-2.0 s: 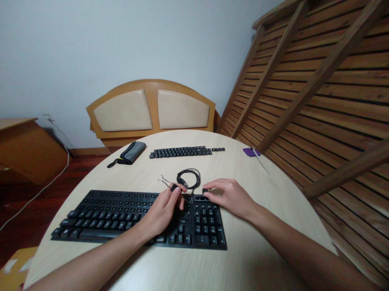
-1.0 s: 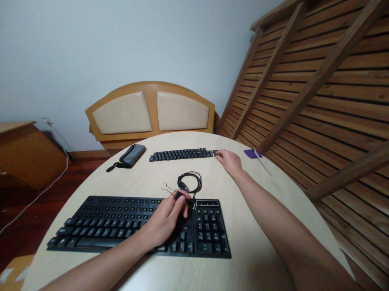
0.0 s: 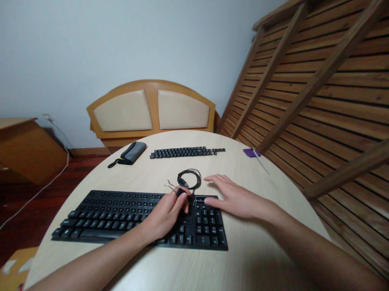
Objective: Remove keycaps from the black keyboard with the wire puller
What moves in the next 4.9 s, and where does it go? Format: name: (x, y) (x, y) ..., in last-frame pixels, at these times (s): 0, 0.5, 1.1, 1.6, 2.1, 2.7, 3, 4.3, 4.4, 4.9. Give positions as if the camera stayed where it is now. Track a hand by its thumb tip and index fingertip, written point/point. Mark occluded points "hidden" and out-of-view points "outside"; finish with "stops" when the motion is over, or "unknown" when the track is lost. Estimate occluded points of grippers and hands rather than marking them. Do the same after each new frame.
wire keycap puller: (181, 192) (185, 200) (187, 202) (186, 202) (185, 201) (181, 194) (182, 195) stops
small black keycap: hidden hidden hidden hidden hidden (208, 188) (221, 165) (218, 153) stops
left hand: (186, 192)/(191, 196) (192, 202)/(194, 205) (195, 207)/(197, 210) (194, 205)/(196, 211) (193, 204)/(195, 210) (187, 194)/(192, 198) (188, 196)/(193, 198) stops
right hand: (207, 200)/(204, 181) (206, 250)/(193, 197) (201, 223)/(196, 208) (200, 217)/(196, 212) (200, 216)/(195, 213) (210, 191)/(207, 188) (222, 166)/(221, 164) (222, 157)/(222, 151) (222, 159)/(222, 154) (211, 206)/(205, 200)

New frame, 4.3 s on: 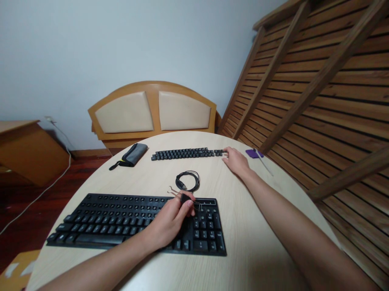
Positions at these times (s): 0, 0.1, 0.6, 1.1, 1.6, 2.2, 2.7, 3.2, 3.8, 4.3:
small black keycap: hidden hidden hidden hidden hidden hidden (204, 216) (228, 171) (228, 154) (225, 153)
left hand: (191, 199)/(196, 201) (191, 199)/(195, 200) (192, 201)/(196, 203) (193, 204)/(195, 208) (198, 210)/(198, 218) (196, 208)/(198, 215) (193, 203)/(196, 209) (192, 200)/(194, 204) stops
right hand: (224, 158)/(223, 152) (224, 160)/(224, 155) (214, 209)/(208, 203) (209, 210)/(202, 203) (205, 222)/(200, 216) (202, 221)/(200, 217) (206, 221)/(201, 218) (228, 172)/(226, 171) (228, 157)/(227, 154) (225, 155)/(224, 152)

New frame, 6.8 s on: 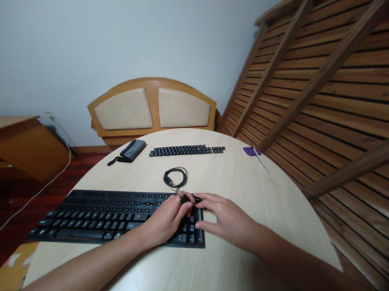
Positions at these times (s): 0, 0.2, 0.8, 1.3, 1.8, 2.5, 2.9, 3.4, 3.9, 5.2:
black keyboard: (120, 217) (120, 217) (120, 217) (120, 217) (120, 217) (120, 217) (120, 217) (120, 217) (120, 217) (182, 212)
wire keycap puller: (185, 199) (184, 199) (177, 190) (178, 192) (178, 191) (178, 192) (178, 192) (178, 191) (178, 191) (165, 179)
long black keycap: hidden hidden (200, 208) (228, 166) (228, 155) (224, 152) stops
left hand: (191, 202)/(194, 205) (190, 201)/(193, 206) (184, 190)/(189, 195) (185, 191)/(189, 197) (185, 190)/(189, 197) (185, 191)/(189, 196) (185, 191)/(189, 197) (186, 191)/(189, 197) (185, 191)/(189, 196) (172, 178)/(178, 182)
right hand: (197, 227)/(191, 209) (197, 225)/(193, 212) (201, 210)/(197, 205) (227, 163)/(227, 161) (229, 152)/(229, 152) (222, 155)/(225, 151) (225, 155)/(226, 149) (225, 155)/(226, 150) (224, 152)/(227, 146) (234, 194)/(229, 193)

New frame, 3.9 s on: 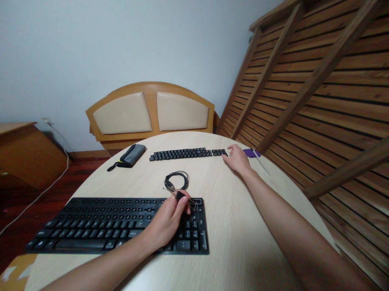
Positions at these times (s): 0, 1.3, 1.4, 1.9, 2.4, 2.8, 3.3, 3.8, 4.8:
black keyboard: (122, 225) (185, 217) (196, 215) (225, 203) (229, 204) stops
wire keycap puller: (180, 196) (167, 185) (166, 183) (165, 180) (161, 183) (167, 188) (170, 184) (170, 188) (165, 191)
left hand: (187, 196)/(191, 201) (174, 184)/(179, 187) (174, 183)/(179, 186) (172, 183)/(176, 188) (166, 185)/(167, 195) (169, 191)/(162, 204) (165, 196)/(165, 199) (163, 210)/(167, 192) (167, 212)/(174, 203)
right hand: (224, 155)/(227, 148) (236, 197)/(231, 196) (245, 196)/(240, 195) (254, 180)/(249, 175) (198, 236)/(184, 194) (169, 193)/(167, 180) (169, 181)/(168, 181) (163, 196)/(160, 192) (160, 199)/(157, 198)

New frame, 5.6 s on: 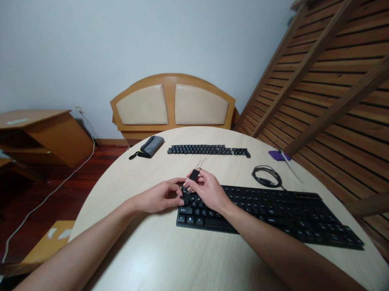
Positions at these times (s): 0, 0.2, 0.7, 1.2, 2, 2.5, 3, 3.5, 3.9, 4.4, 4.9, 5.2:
wire keycap puller: (194, 175) (200, 171) (199, 171) (197, 172) (197, 173) (197, 172) (202, 180) (201, 185) (198, 189) (200, 188) (197, 188) (197, 190)
wide black keycap: (184, 196) (184, 188) (173, 160) (170, 156) stops
left hand: (185, 202)/(181, 205) (182, 191)/(179, 193) (174, 161)/(171, 158) (169, 156)/(168, 154) (168, 156)/(168, 153) (171, 156)/(170, 154) (186, 185)/(191, 185) (192, 207)/(193, 196) (196, 208)/(194, 198) stops
right hand: (186, 180)/(187, 179) (191, 174)/(194, 171) (190, 175)/(191, 173) (190, 176)/(191, 174) (189, 177)/(190, 174) (189, 177)/(190, 175) (194, 189)/(193, 183) (194, 190)/(192, 191) (193, 196)/(187, 192) (193, 193)/(189, 192) (191, 195)/(190, 193) (191, 197)/(185, 194)

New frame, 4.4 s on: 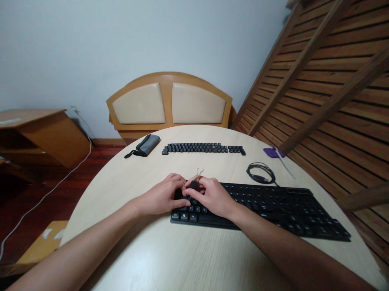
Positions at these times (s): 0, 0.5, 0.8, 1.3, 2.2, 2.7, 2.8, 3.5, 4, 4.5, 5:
wire keycap puller: (194, 185) (191, 184) (191, 187) (192, 183) (194, 183) (194, 182) (194, 182) (203, 173) stops
small black keycap: hidden hidden hidden hidden hidden hidden hidden (187, 193) (174, 155) (171, 153) (170, 153)
left hand: (191, 204)/(190, 196) (190, 204)/(189, 197) (188, 205)/(189, 196) (189, 205)/(187, 198) (189, 204)/(190, 195) (190, 203)/(191, 197) (190, 204)/(191, 197) (188, 197)/(186, 196) (175, 157)/(175, 156) (172, 154)/(172, 151) (171, 155)/(171, 152)
right hand: (187, 190)/(183, 188) (185, 191)/(184, 190) (185, 194)/(180, 191) (186, 190)/(181, 185) (186, 188)/(186, 189) (187, 186)/(186, 189) (186, 186)/(186, 189) (193, 176)/(196, 175) (191, 177)/(193, 177) stops

